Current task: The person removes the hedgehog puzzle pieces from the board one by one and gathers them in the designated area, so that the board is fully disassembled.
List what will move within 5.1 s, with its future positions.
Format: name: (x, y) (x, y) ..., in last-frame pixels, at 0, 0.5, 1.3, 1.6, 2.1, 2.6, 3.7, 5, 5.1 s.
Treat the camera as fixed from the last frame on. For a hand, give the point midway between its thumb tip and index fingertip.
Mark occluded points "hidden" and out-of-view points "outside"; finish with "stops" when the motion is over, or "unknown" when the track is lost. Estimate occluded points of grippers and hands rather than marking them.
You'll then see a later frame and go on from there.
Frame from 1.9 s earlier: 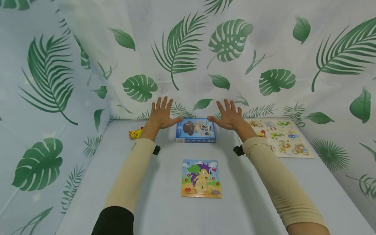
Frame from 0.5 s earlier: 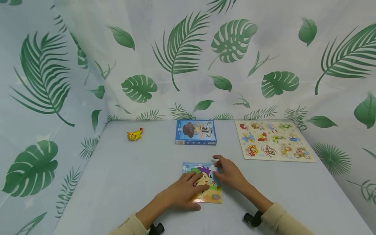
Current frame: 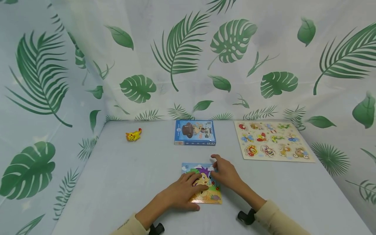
white and purple corner puzzle piece with pink butterfly: (210, 171) (210, 171) (210, 170) (210, 170) (211, 170) (227, 168) (257, 173) stops
right hand: (217, 164) (217, 164) (217, 167) (217, 168) (217, 167) (236, 163) (264, 169) (214, 167) (212, 167)

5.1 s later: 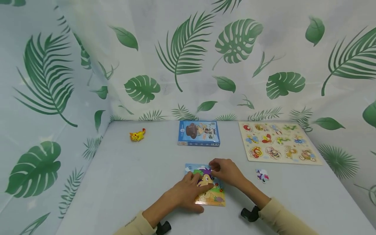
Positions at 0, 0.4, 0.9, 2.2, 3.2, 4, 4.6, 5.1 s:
purple and green edge puzzle piece: (203, 172) (203, 172) (203, 171) (202, 171) (217, 168) (245, 173) stops
right hand: (216, 169) (215, 170) (214, 169) (214, 168) (229, 163) (257, 169) stops

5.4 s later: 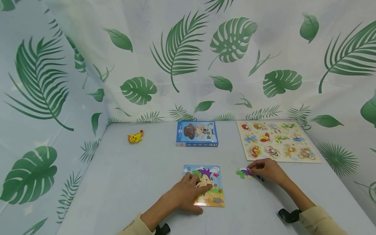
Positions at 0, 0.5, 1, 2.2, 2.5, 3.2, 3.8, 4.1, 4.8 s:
right hand: (254, 170) (255, 170) (250, 165) (201, 168) stops

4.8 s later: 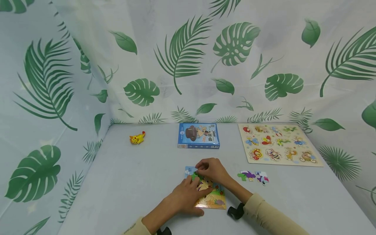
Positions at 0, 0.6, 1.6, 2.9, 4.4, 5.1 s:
blue and green corner puzzle piece: (193, 172) (211, 167) (232, 174) stops
right hand: (203, 169) (220, 163) (241, 171) (241, 171) (225, 183) (225, 183)

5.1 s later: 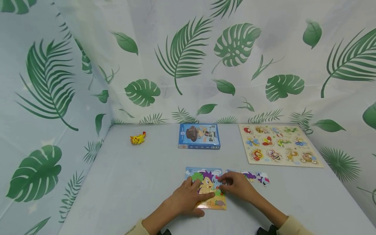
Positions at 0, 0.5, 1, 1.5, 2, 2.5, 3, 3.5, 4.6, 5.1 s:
edge puzzle piece with hedgehog nose and red flowers: (215, 187) (215, 187) (215, 186) (217, 185) (243, 185) (264, 191) stops
right hand: (225, 183) (226, 182) (226, 182) (229, 180) (256, 180) (275, 188) (277, 188) (276, 188) (276, 189) (275, 182)

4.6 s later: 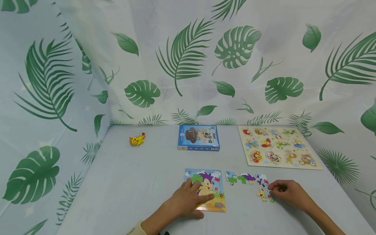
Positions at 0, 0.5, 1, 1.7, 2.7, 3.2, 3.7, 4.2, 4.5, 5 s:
tan hedgehog body center puzzle piece: (204, 189) (204, 189) (204, 189) (204, 189) (204, 189) (204, 188) (204, 188) (207, 186) (220, 181) (247, 191)
right hand: (276, 191) (274, 184) (231, 179) (213, 184) (214, 185) (214, 183) (214, 183) (218, 180) (231, 176) (256, 184)

